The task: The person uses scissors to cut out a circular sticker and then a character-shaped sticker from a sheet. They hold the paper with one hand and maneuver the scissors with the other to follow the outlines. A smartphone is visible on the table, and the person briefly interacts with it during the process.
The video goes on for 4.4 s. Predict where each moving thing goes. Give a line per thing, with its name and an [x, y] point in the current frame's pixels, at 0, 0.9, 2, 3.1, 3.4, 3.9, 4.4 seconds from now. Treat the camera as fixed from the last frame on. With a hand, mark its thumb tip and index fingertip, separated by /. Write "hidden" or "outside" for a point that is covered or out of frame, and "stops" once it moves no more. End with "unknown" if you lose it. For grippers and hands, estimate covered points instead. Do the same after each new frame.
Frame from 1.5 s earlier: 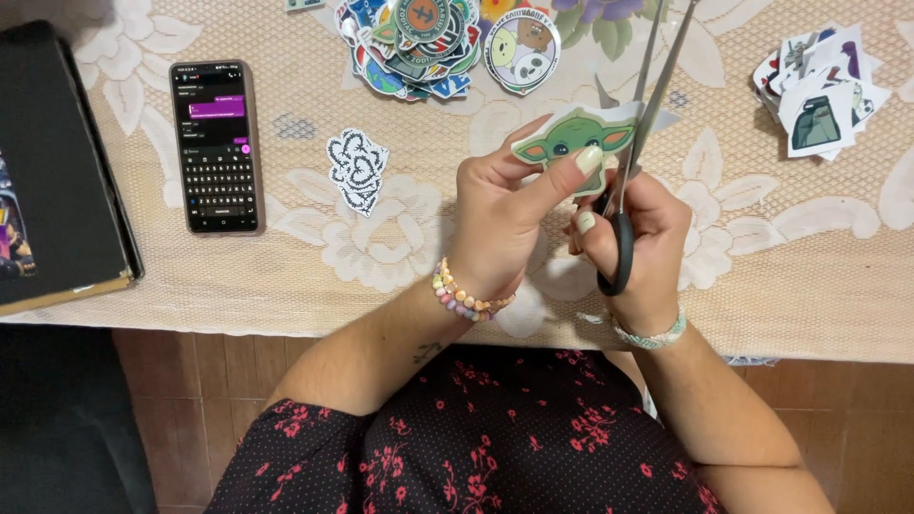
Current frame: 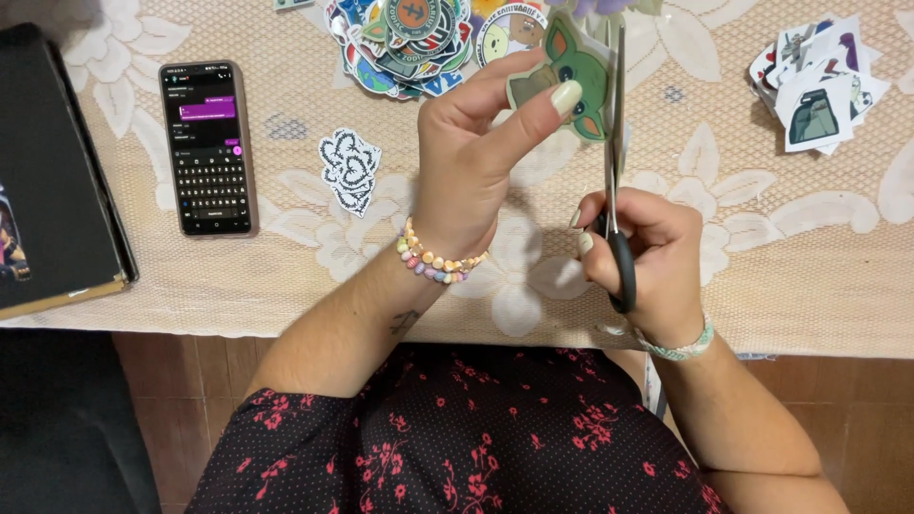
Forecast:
green Baby Yoda sticker: [568, 81] [582, 99] [581, 116] [593, 120] stops
left hand: [566, 100]/[566, 78] [579, 112]/[574, 114] [582, 130]/[576, 127] [593, 143]/[595, 118] [596, 149]/[599, 135] stops

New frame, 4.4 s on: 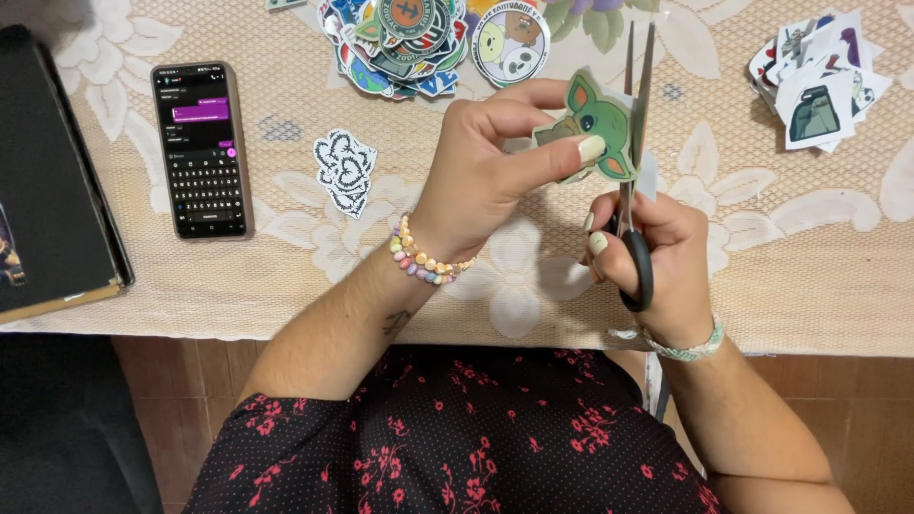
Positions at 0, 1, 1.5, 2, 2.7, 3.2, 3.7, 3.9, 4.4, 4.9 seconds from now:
green Baby Yoda sticker: [590, 127] [594, 146] [595, 145] [597, 130] [594, 127] [581, 151] [583, 156] stops
left hand: [594, 148]/[598, 134] [600, 167]/[600, 164] [599, 167]/[600, 160] [592, 146]/[513, 167] [601, 143]/[604, 140] [596, 154]/[588, 161] [599, 159]/[583, 173] [603, 160]/[593, 171] [602, 165]/[590, 174] [600, 165]/[581, 186]

